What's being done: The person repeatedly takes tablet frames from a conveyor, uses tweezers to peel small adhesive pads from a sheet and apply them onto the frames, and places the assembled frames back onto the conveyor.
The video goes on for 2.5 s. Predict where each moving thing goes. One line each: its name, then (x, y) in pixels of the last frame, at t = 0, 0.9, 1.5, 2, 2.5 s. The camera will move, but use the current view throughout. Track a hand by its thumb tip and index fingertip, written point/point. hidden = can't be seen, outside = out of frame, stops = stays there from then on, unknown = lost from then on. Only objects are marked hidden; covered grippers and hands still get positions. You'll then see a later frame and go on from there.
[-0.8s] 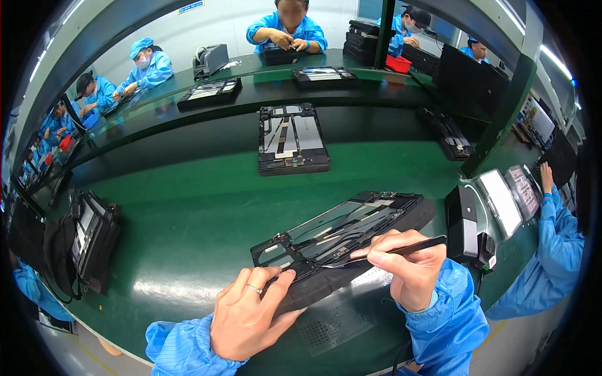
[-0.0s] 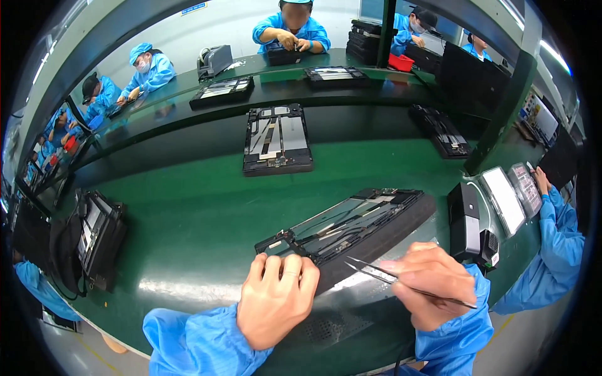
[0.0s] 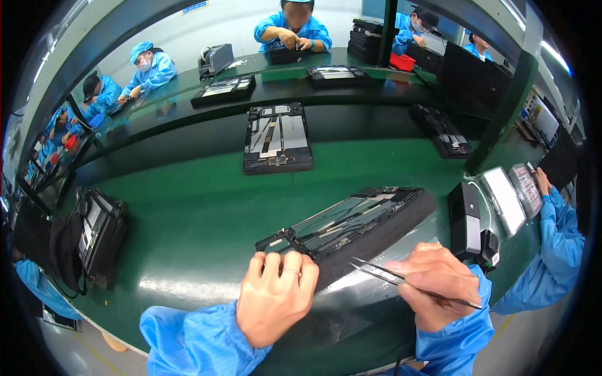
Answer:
black tablet frame with exposed components: (342, 233) (184, 153) (198, 155) (198, 155) (187, 154)
black tweezers: (414, 285) (353, 270) (362, 268) (368, 255) (386, 185)
left hand: (296, 282)/(299, 262) (205, 171)/(184, 161) (317, 315)/(321, 289) (325, 313)/(333, 286) (208, 188)/(190, 181)
right hand: (389, 289)/(406, 275) (341, 276)/(340, 270) (350, 271)/(348, 266) (365, 255)/(363, 253) (387, 179)/(385, 180)

